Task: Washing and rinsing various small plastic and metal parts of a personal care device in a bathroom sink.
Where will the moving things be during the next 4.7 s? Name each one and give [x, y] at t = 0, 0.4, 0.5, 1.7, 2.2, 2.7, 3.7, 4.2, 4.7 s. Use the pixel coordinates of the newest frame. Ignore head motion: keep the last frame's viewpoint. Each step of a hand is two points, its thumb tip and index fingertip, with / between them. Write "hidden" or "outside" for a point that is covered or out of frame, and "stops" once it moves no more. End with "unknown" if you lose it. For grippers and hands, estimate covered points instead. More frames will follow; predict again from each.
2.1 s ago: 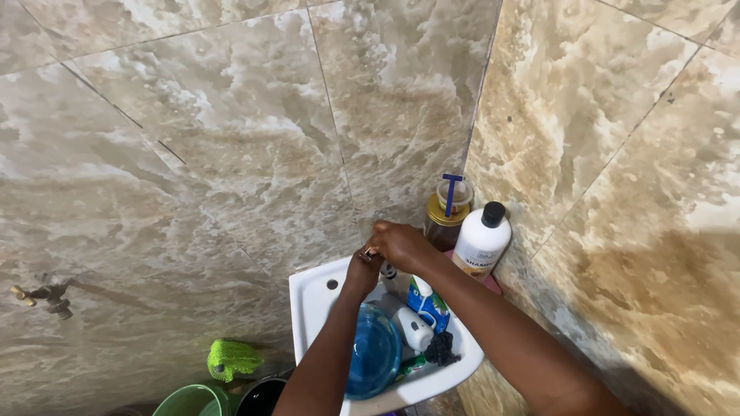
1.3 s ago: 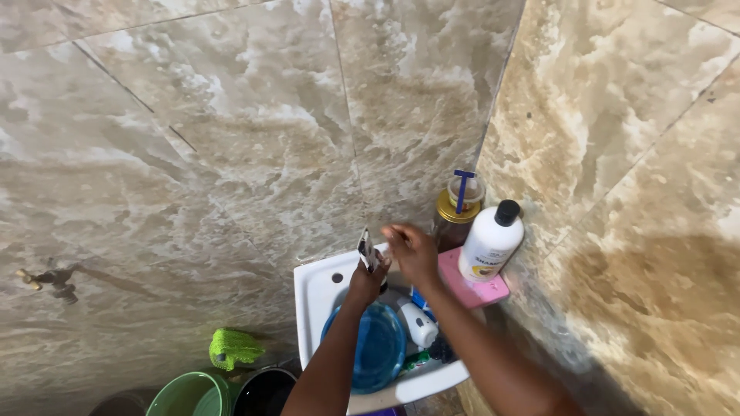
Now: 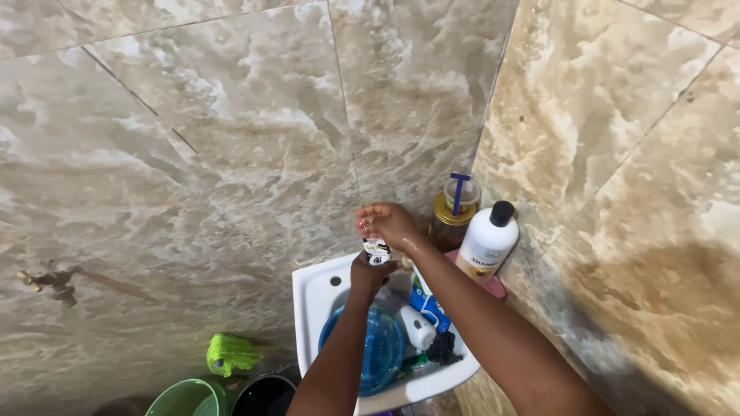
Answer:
black-and-white patterned tube: [376, 248] [368, 249] [366, 250] [367, 253] [398, 237] [401, 267] [327, 336] [363, 346] [368, 338]
left hand: [399, 263]/[387, 257] [389, 271]/[381, 262] [386, 272]/[378, 264] [357, 278]/[371, 275] [367, 264]/[387, 261] [381, 268]/[401, 277] [331, 329]/[340, 322] [360, 336]/[357, 322] [359, 314]/[366, 313]
right hand: [367, 223]/[357, 215] [399, 265]/[394, 262] [399, 276]/[395, 273] [357, 280]/[352, 273] [378, 263]/[383, 233] [397, 224]/[403, 212] [389, 321]/[385, 323] [336, 296]/[329, 300] [356, 296]/[349, 289]

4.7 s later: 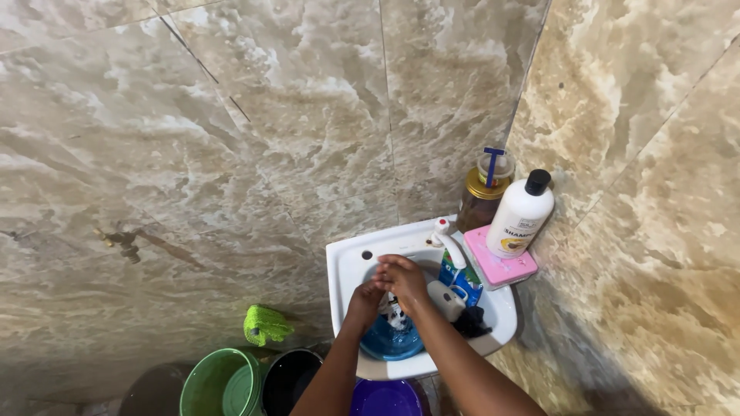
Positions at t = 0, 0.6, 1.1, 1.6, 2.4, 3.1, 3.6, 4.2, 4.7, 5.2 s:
black-and-white patterned tube: [393, 310] [383, 320] [383, 317] [389, 308] [393, 295] [396, 302] [399, 261] [376, 253] [370, 253] [364, 251]
left hand: [384, 287]/[391, 287] [390, 310]/[389, 300] [363, 295]/[373, 289] [386, 290]/[388, 280] [389, 297]/[389, 289] [398, 329]/[399, 316] [398, 360]/[397, 349] [397, 361]/[394, 351] [396, 359]/[391, 349] [393, 359]/[388, 350]
right hand: [383, 268]/[377, 262] [401, 294]/[399, 291] [388, 269]/[386, 273] [372, 272]/[361, 268] [384, 317]/[390, 298] [385, 316]/[390, 305] [388, 271]/[392, 260] [367, 264]/[367, 249] [365, 266]/[363, 250] [375, 270]/[383, 268]

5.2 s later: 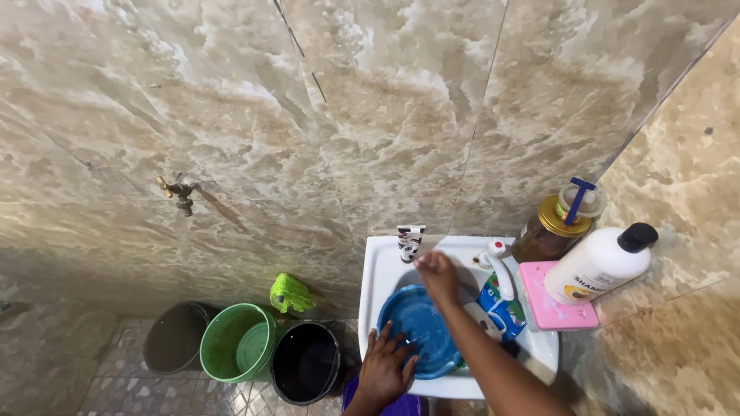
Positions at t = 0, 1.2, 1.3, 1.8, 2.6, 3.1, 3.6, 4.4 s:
left hand: [415, 358]/[412, 347] [412, 377]/[411, 357] [413, 376]/[413, 353] [411, 378]/[412, 350] [413, 380]/[403, 363] [412, 380]/[400, 362] [414, 383]/[401, 367] [419, 381]/[407, 365]
right hand: [414, 261]/[422, 261] [373, 254]/[376, 242] [359, 261]/[370, 242] [345, 282]/[358, 248] [434, 315]/[429, 313] [439, 227]/[435, 225] [470, 230]/[467, 226] [441, 317]/[437, 318]

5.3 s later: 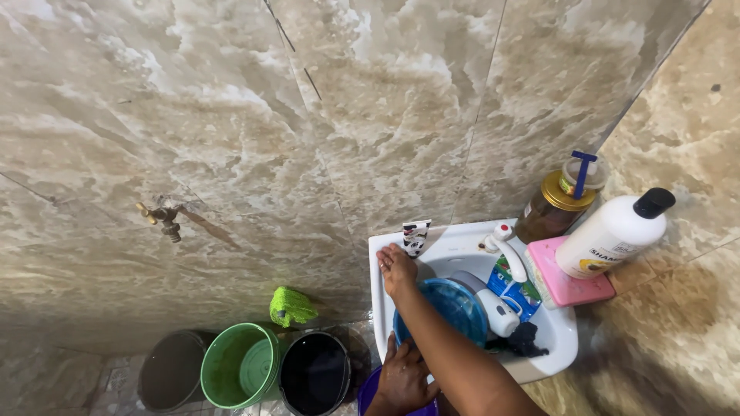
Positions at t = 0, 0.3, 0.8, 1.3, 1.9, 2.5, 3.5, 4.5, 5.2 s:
black-and-white patterned tube: [415, 238] [415, 238] [415, 240] [422, 233] [432, 234] [432, 237] [447, 237] stops
white and grey water flosser: [490, 306] [490, 306] [490, 306] hidden hidden hidden [501, 308] [510, 323] [528, 316]
left hand: [443, 381]/[437, 360] [445, 381]/[440, 357] [448, 381]/[433, 369] [448, 381]/[431, 371] [449, 382]/[432, 372] [449, 381]/[433, 370] [447, 378]/[434, 362] [462, 385]/[444, 358] [462, 390]/[449, 373]
right hand: [395, 248]/[390, 244] [393, 265]/[392, 258] [419, 245]/[434, 228] [417, 237]/[420, 229] [427, 236]/[429, 230] [427, 243]/[431, 231] [505, 329]/[503, 305] [484, 303]/[472, 272] [502, 314]/[515, 274]

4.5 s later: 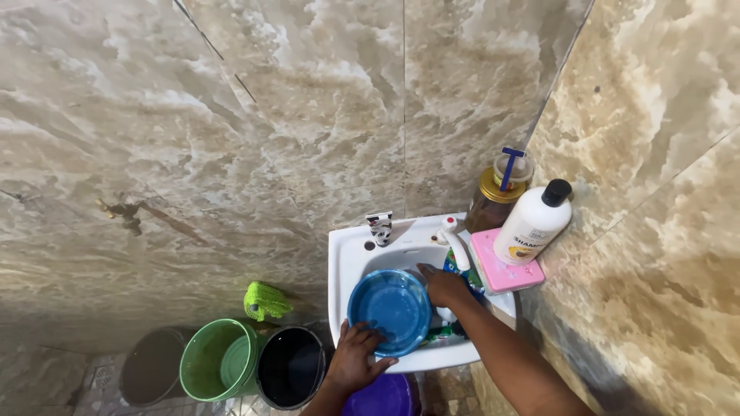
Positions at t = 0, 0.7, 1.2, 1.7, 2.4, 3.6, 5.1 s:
white and grey water flosser: [442, 306] [449, 297] [433, 311] [404, 302] [407, 290] [386, 280] [421, 310]
black scrubbing net: [463, 325] [463, 325] [463, 325] [463, 325] [463, 325] [462, 325] [417, 276]
left hand: [394, 362]/[382, 340] [394, 366]/[386, 353] [404, 325]/[407, 276] [410, 328]/[392, 290] [417, 327]/[388, 280] [412, 307]/[369, 278] [429, 344]/[399, 293]
right hand: [428, 291]/[419, 263] [437, 299]/[454, 263] [428, 301]/[419, 272] [414, 269]/[405, 262] [412, 250]/[400, 254] [460, 334]/[470, 328] [407, 275]/[408, 280]

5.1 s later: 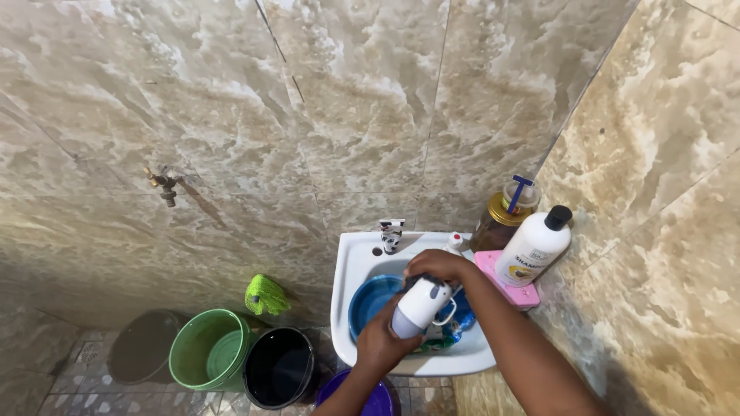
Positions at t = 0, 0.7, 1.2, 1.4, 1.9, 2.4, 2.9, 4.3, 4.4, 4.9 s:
white and grey water flosser: [419, 307] [411, 311] [403, 291] [398, 286] [398, 293] [405, 296] [404, 285] [389, 282] [393, 279] [377, 282]
black scrubbing net: [416, 281] [418, 273] [420, 266] [422, 258] [414, 272] [415, 271] [440, 277] [414, 307] [415, 313] [411, 302]
left hand: [422, 341]/[400, 291] [423, 335]/[400, 290] [417, 324]/[394, 288] [415, 317]/[392, 287] [409, 304]/[398, 290] [416, 314]/[407, 296] [416, 301]/[405, 283] [366, 284]/[374, 271] [370, 282]/[377, 265] [392, 285]/[384, 277]
right hand: [408, 278]/[408, 284] [398, 280]/[403, 279] [419, 248]/[407, 253] [418, 258]/[413, 254] [421, 277]/[415, 268] [416, 270]/[425, 262] [429, 287]/[437, 266] [420, 288]/[416, 287] [425, 288]/[410, 280] [405, 308]/[408, 283]

